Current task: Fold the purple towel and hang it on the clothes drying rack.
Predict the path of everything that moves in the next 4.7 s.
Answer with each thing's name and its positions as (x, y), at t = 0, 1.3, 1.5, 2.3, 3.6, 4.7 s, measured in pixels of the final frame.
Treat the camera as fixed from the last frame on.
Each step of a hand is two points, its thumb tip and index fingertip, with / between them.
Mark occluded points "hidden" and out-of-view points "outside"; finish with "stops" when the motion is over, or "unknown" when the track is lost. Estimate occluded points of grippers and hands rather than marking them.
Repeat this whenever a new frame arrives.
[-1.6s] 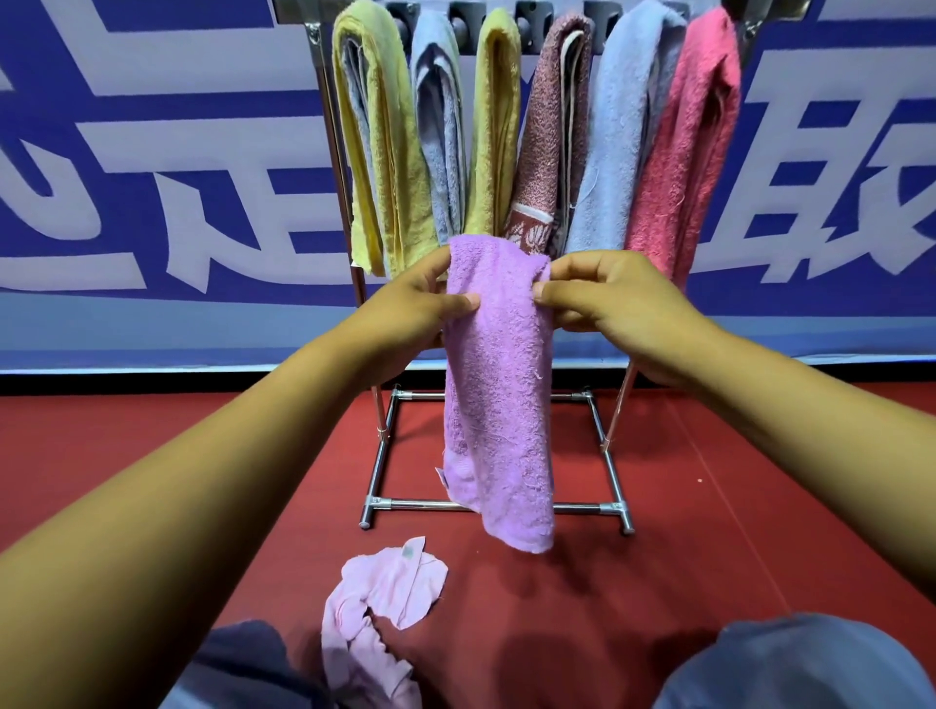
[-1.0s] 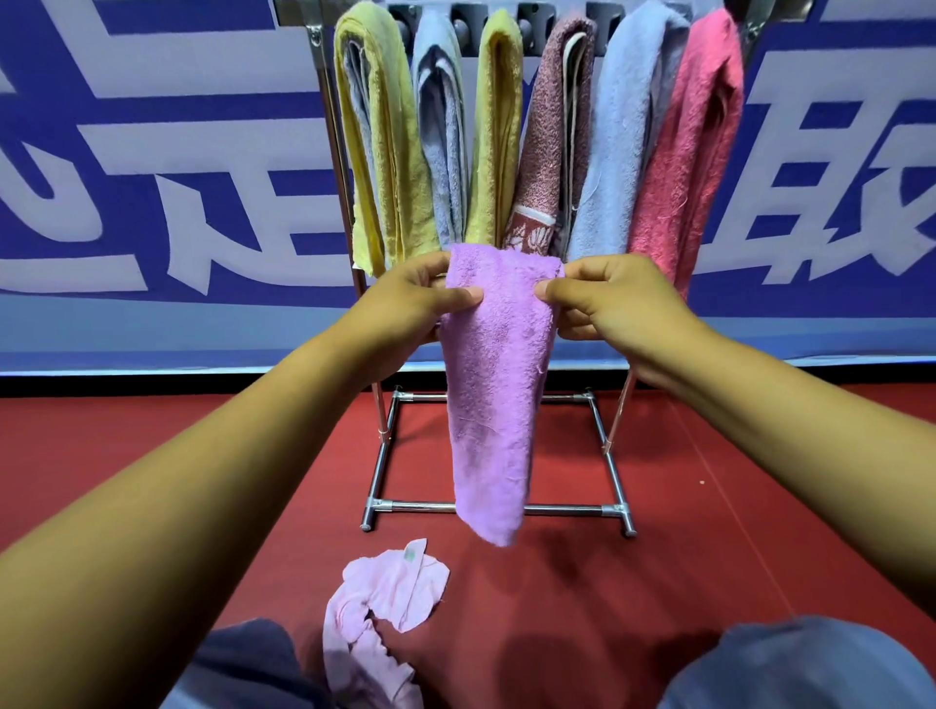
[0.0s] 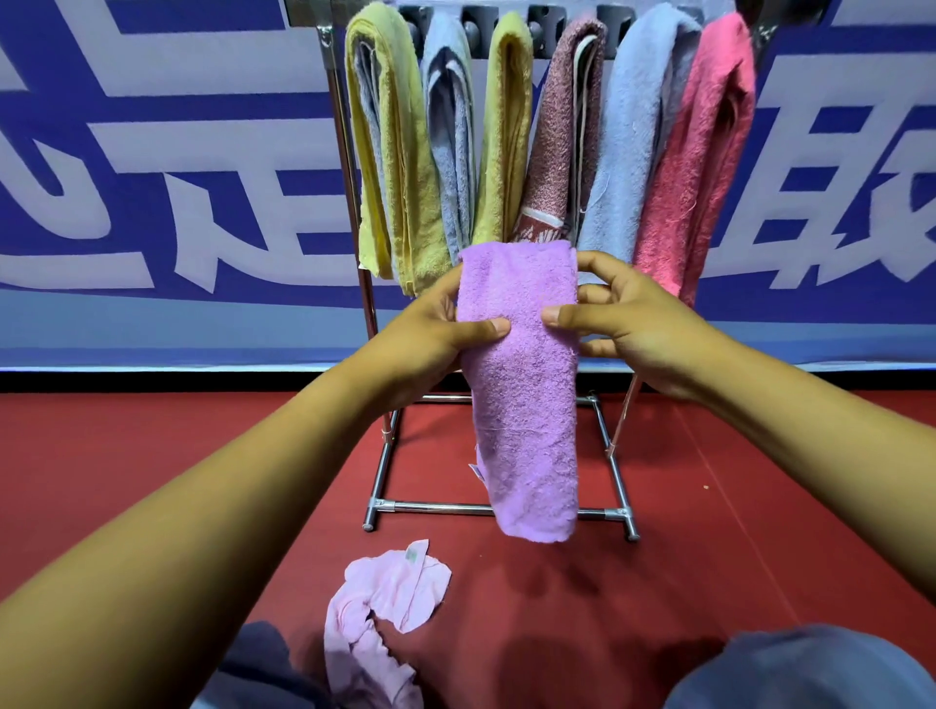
purple towel: (522, 383) (505, 382) (512, 378) (504, 385) (508, 343) (485, 313)
left hand: (507, 333)/(513, 276) (500, 296)/(514, 271) (497, 295)/(513, 266) (508, 303)/(508, 275) (498, 240)/(503, 197) (467, 190)/(476, 151)
right hand: (539, 318)/(539, 272) (543, 360)/(535, 343) (541, 354)/(539, 338) (529, 317)/(532, 309) (529, 423)/(525, 416) (537, 425)/(535, 424)

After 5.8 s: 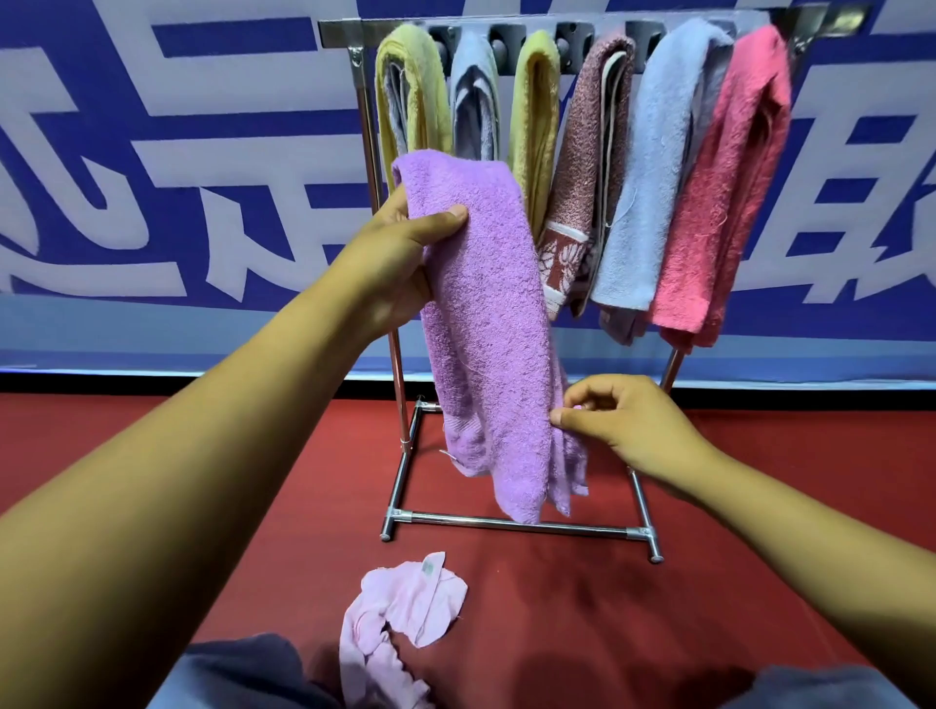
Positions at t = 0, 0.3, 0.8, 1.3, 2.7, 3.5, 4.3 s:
purple towel: (491, 329) (506, 328) (511, 364) (518, 382) (508, 390) (505, 397) (506, 341)
left hand: (466, 214)/(468, 175) (475, 220)/(482, 183) (488, 240)/(504, 229) (517, 315)/(508, 251) (523, 344)/(528, 282) (518, 312)/(535, 292) (471, 283)/(503, 279)
right hand: (547, 418)/(562, 417) (560, 420)/(586, 409) (541, 390)/(529, 376) (559, 355)/(546, 354) (552, 374)/(566, 379) (584, 303)/(580, 259) (583, 337)/(577, 342)

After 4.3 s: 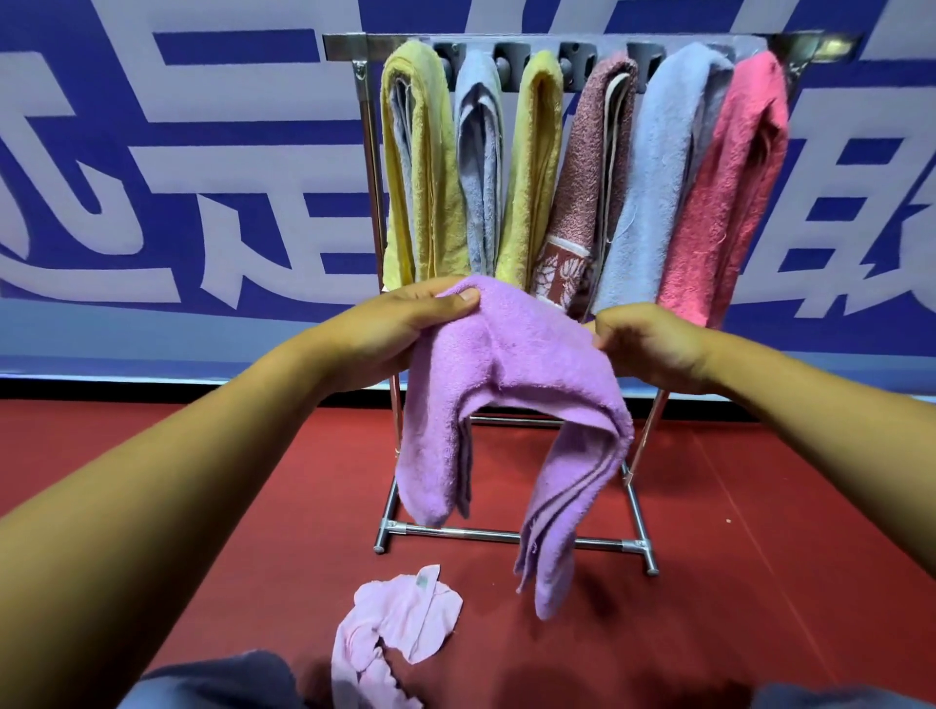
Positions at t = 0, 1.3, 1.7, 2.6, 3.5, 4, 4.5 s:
purple towel: (512, 358) (519, 313) (512, 242) (491, 203) (496, 230) (487, 234) (476, 209)
left hand: (478, 300)/(509, 296) (481, 241)/(478, 267) (461, 135)/(477, 166) (456, 12)/(450, 32) (453, 43)/(461, 43) (461, 96)/(461, 76) (470, 301)/(477, 297)
right hand: (590, 355)/(582, 359) (524, 279)/(546, 302) (522, 178)/(521, 185) (527, 10)/(498, 18) (517, 62)/(505, 66) (518, 72)/(510, 91) (513, 253)/(497, 251)

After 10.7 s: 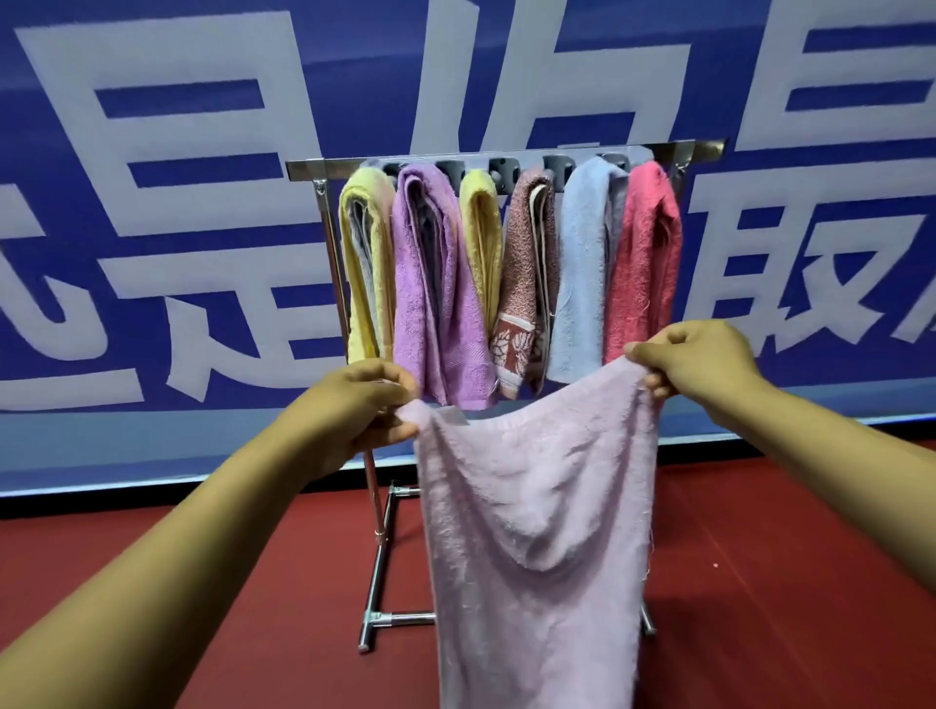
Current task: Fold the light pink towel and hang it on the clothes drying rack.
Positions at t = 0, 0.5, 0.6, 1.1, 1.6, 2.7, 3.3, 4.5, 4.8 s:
light pink towel: (538, 541) (539, 525) (533, 519) (541, 526) (531, 542) (523, 485) (526, 477) (512, 472) (524, 494)
left hand: (409, 395)/(412, 391) (511, 409)/(517, 394) (523, 395)/(524, 394) (538, 377)/(521, 382) (540, 409)/(520, 407) (449, 330)/(436, 332) (437, 311)/(445, 318) (448, 301)/(470, 299) (492, 311)/(509, 312)
right hand: (626, 349)/(641, 364) (555, 374)/(542, 374) (553, 374)/(538, 369) (540, 378)/(525, 366) (542, 385)/(528, 375) (613, 307)/(609, 309) (619, 304)/(609, 303) (578, 289)/(564, 286) (545, 311)/(531, 308)

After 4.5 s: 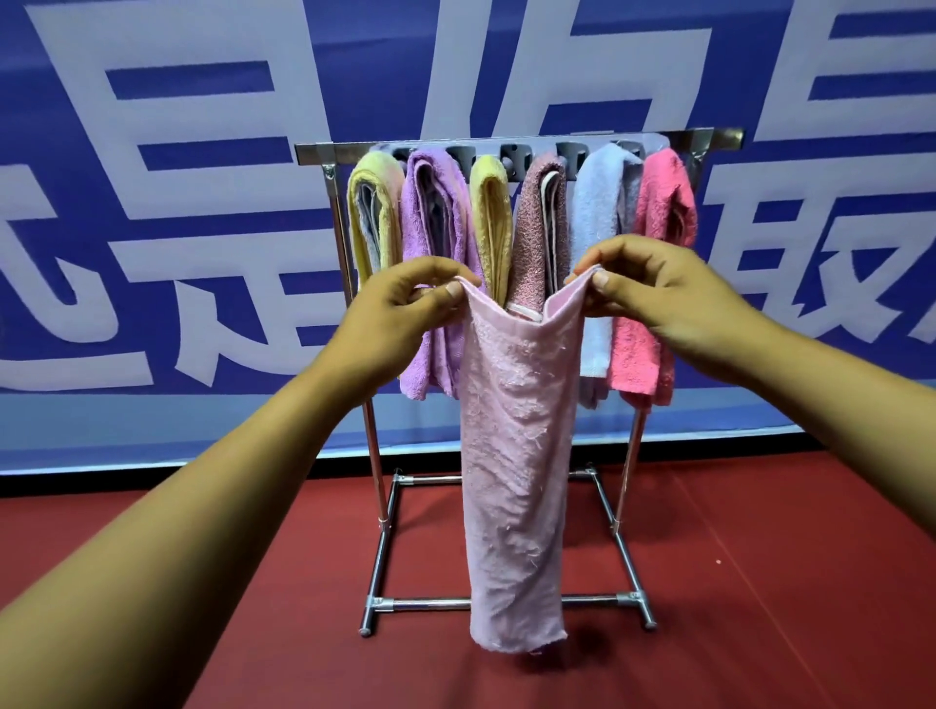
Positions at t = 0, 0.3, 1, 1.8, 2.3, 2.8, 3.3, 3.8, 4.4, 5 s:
light pink towel: (516, 460) (528, 482) (539, 492) (540, 498) (550, 506) (556, 513) (540, 522) (514, 502) (543, 466) (526, 479)
left hand: (456, 287)/(479, 285) (500, 297)/(518, 298) (521, 308)/(512, 288) (521, 343)/(539, 321) (504, 384)/(504, 359) (518, 401)/(512, 414) (504, 399)/(487, 392) (491, 361)/(494, 330) (518, 297)/(543, 291) (477, 310)/(489, 317)
right hand: (589, 277)/(575, 273) (554, 298)/(540, 295) (547, 308)/(544, 287) (544, 333)/(529, 303) (557, 349)/(555, 327) (568, 355)/(567, 340) (570, 363)/(570, 344) (561, 332)/(559, 314) (558, 364)/(566, 370) (547, 372)/(542, 382)

